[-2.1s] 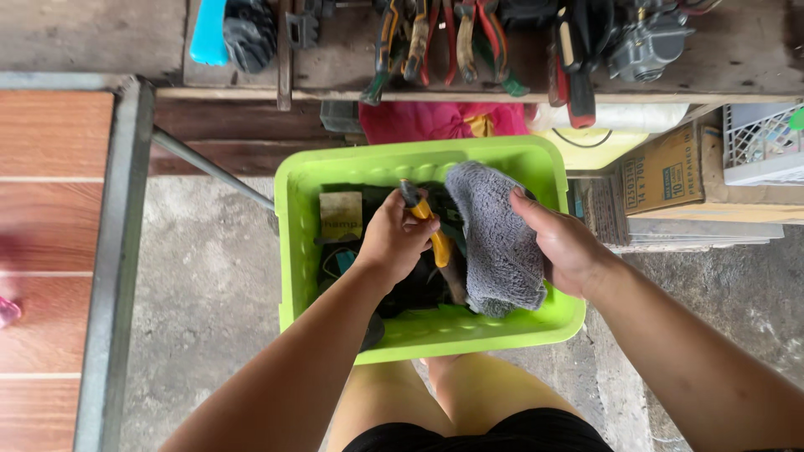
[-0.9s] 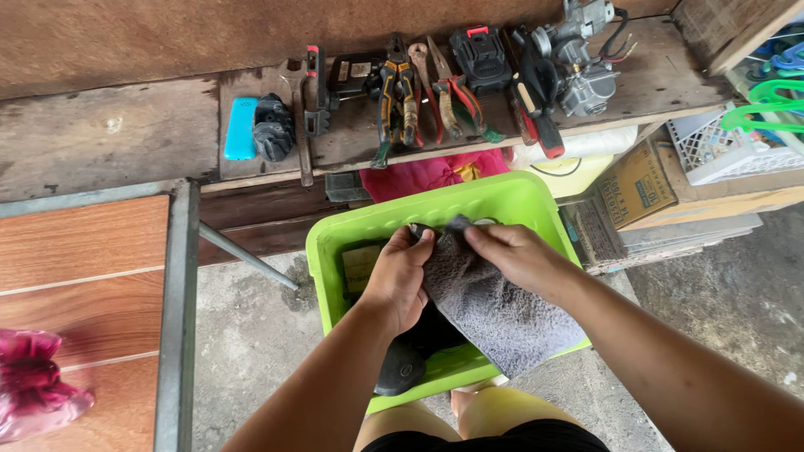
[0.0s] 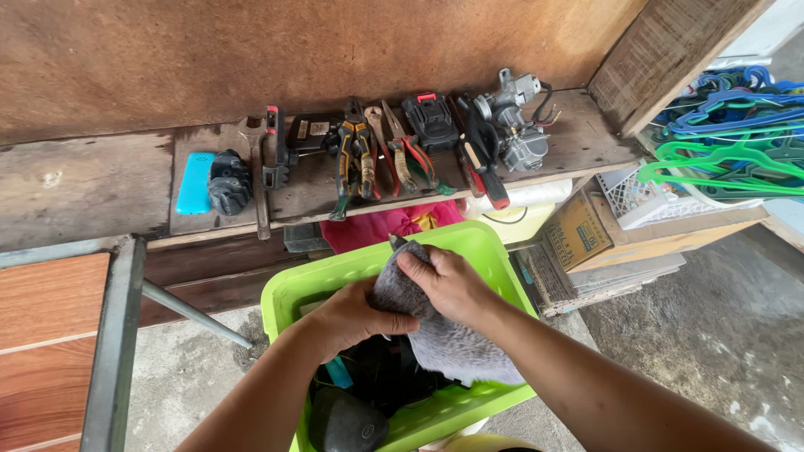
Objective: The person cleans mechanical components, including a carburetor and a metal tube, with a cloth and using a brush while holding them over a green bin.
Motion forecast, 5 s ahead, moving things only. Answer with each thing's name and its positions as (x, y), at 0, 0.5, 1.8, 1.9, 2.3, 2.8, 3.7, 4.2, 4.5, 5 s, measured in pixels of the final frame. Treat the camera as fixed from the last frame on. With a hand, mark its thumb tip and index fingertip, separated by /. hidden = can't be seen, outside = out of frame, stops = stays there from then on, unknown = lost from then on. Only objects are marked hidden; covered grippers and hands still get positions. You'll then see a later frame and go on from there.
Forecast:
gray cloth: (440, 329) (418, 334) (428, 333) (432, 344) (420, 293) (402, 313) (417, 335) (405, 326) (395, 318) (401, 332)
yellow-handled paintbrush: (397, 244) (374, 252) hidden hidden hidden hidden hidden (379, 278) (371, 275) (371, 310)
left hand: (411, 329)/(404, 301) (354, 332)/(342, 332) (376, 264)/(372, 274) (375, 260)/(368, 276) (365, 251)/(366, 260) (371, 245)/(371, 244) (385, 253)/(379, 273) (369, 254)/(371, 271) (345, 241)/(367, 270) (355, 288)/(349, 293)
right hand: (404, 256)/(405, 268) (383, 266)/(381, 282) (384, 281)/(380, 268) (383, 276)/(376, 263) (429, 225)/(416, 221) (376, 271)/(374, 243) (381, 297)/(388, 264) (386, 301)/(379, 272) (396, 308)/(399, 281) (392, 334)/(391, 304)

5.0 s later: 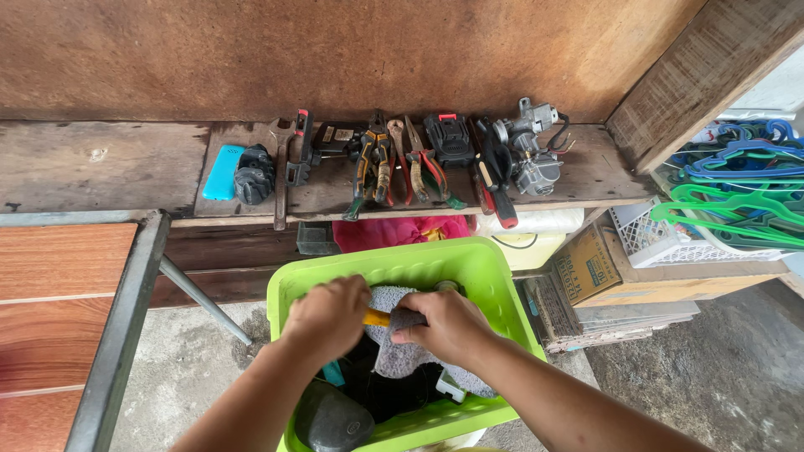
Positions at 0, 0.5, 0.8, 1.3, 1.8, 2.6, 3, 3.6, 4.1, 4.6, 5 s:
gray cloth: (402, 342) (393, 324) (403, 321) (419, 313) (425, 317) (419, 304) (403, 319) (404, 311) (403, 308) (388, 291) (412, 300)
yellow-handled paintbrush: (376, 318) hidden hidden hidden (388, 302) (377, 274) (407, 260) (388, 292) (396, 271) (408, 256) (396, 288)
left hand: (363, 293)/(356, 299) (385, 305)/(364, 316) (392, 302)/(375, 309) (387, 284)/(351, 314) (381, 292)/(359, 312) (369, 301)/(381, 303) (399, 317)/(413, 306) (379, 306)/(400, 295) (382, 307)/(394, 301) (391, 309)/(397, 313) (392, 306)/(392, 314)
right hand: (393, 342)/(396, 314) (395, 313)/(404, 306) (407, 300)/(418, 296) (403, 295)/(414, 276) (431, 270)/(421, 268) (463, 252)/(411, 264) (401, 287)/(383, 308) (400, 298)/(383, 303) (404, 291)/(392, 299) (403, 275)/(391, 288) (433, 265)/(413, 281)

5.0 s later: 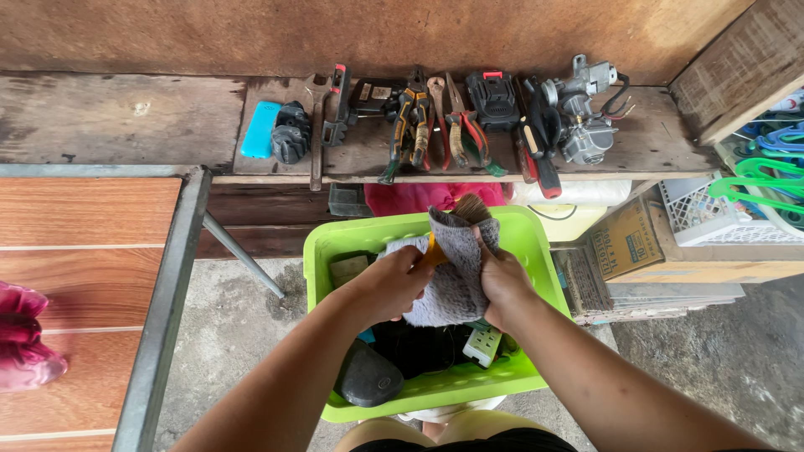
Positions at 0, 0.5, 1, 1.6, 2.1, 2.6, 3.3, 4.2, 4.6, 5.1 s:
gray cloth: (452, 264) (459, 251) (479, 261) (458, 249) (469, 250) (421, 265) (480, 247) (463, 311) (451, 320) (450, 313)
yellow-handled paintbrush: (437, 251) (433, 263) (436, 269) (414, 249) (421, 253) (410, 210) (419, 245) (339, 245) (310, 120) (323, 112)
left hand: (432, 269)/(431, 276) (424, 282)/(421, 291) (434, 297)/(419, 260) (408, 254)/(419, 250) (404, 255)/(420, 254) (359, 209)/(425, 224) (413, 253)/(423, 252) (326, 256)/(348, 249) (320, 161)/(302, 131) (327, 172)/(331, 150)
right hand: (476, 229)/(453, 245) (470, 232)/(446, 240) (481, 236)/(475, 236) (469, 235)/(459, 240) (485, 230)/(484, 240) (403, 276)/(416, 250) (496, 210)/(494, 210) (472, 277)/(481, 286) (452, 300)/(462, 313) (456, 288)/(465, 299)

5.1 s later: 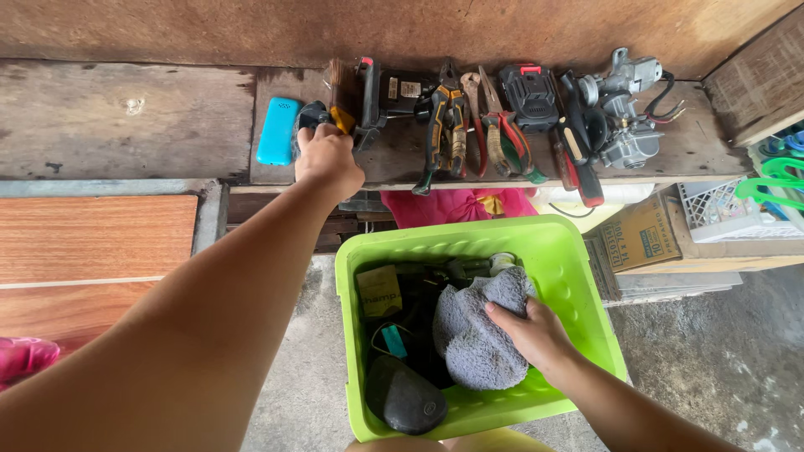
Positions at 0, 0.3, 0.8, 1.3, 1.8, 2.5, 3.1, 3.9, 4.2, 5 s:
gray cloth: (480, 330) (494, 324) (524, 344) (580, 263) (565, 292) (528, 324) (522, 317) (532, 283) (551, 274) (512, 315)
yellow-handled paintbrush: (342, 110) (350, 138) stops
gray metal tube part: hidden hidden hidden hidden hidden hidden hidden (450, 318) (452, 321) (464, 303)
left hand: (345, 178)/(347, 150) (375, 197)/(364, 152) (413, 373)/(408, 330) (445, 380)/(434, 358) (499, 367)/(472, 349) (443, 374)/(435, 342) (420, 392)/(412, 349) (453, 344)/(437, 296) (461, 290)/(411, 275) (457, 274)/(471, 273)
right hand: (488, 306)/(494, 314) (517, 293)/(525, 301) (547, 345)/(585, 305) (612, 246)/(640, 222) (609, 253)/(619, 270) (546, 342)/(590, 343) (535, 336)/(566, 346) (551, 248)/(571, 282) (586, 230)/(597, 269) (523, 315)/(494, 313)

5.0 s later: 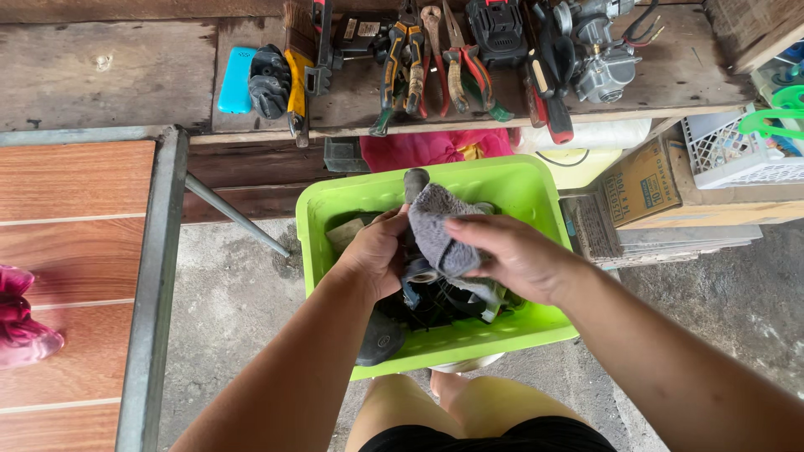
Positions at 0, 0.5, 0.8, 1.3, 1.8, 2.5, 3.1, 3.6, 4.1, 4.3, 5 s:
gray cloth: (446, 230) (458, 255) (483, 230) (447, 241) (451, 227) (451, 224) (477, 239) (470, 234) (443, 214) (444, 210) (490, 247)
gray metal tube part: (417, 232) (427, 231) (431, 242) (450, 281) (465, 246) (477, 229) (450, 217) (450, 211) (453, 227) (451, 236) (432, 214)
left hand: (407, 203)/(425, 205) (431, 222)/(417, 199) (425, 216)/(441, 199) (424, 224)/(424, 226) (434, 261)/(434, 303) (449, 248)/(441, 280) (434, 238)/(440, 254) (431, 232)/(445, 247) (437, 241)/(450, 256) (430, 235)/(451, 265) (413, 221)/(418, 255)
right hand: (453, 226)/(433, 232) (450, 250)/(453, 233) (514, 205)/(491, 203) (436, 228)/(440, 221) (498, 190)/(471, 209) (513, 194)/(497, 223) (524, 204)/(488, 207) (481, 187)/(473, 212) (459, 210)/(444, 214) (461, 202)/(447, 216) (490, 187)/(442, 195)

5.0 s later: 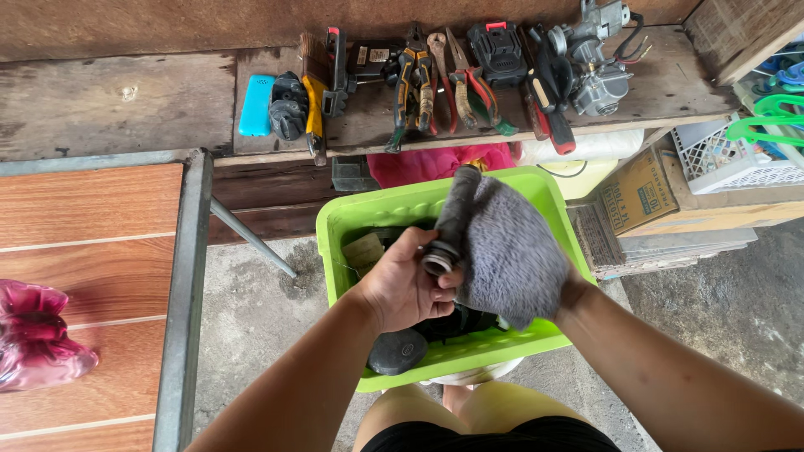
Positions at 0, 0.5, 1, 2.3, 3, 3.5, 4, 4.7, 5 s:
gray cloth: (513, 251) (473, 249) (473, 257) (467, 268) (500, 223) (497, 227) (485, 245) (482, 248) (490, 237)
gray metal tube part: (454, 222) (498, 189) (466, 191) (428, 210) (422, 202) (426, 209) (429, 192) (421, 196) (416, 198)
left hand: (435, 230)/(442, 262) (466, 247)/(425, 230) (437, 222)/(473, 284) (452, 211)/(440, 211) (415, 190)/(415, 183) (413, 189)/(410, 169) (434, 192)/(432, 179) (460, 210)/(439, 198) (444, 212)/(422, 193)
right hand: (510, 193)/(463, 203) (477, 221)/(445, 238) (502, 200)/(449, 216) (471, 217)/(472, 225) (547, 188)/(504, 191) (519, 199)/(491, 199) (468, 244)/(457, 228) (476, 230)/(465, 227) (481, 215)/(470, 222)

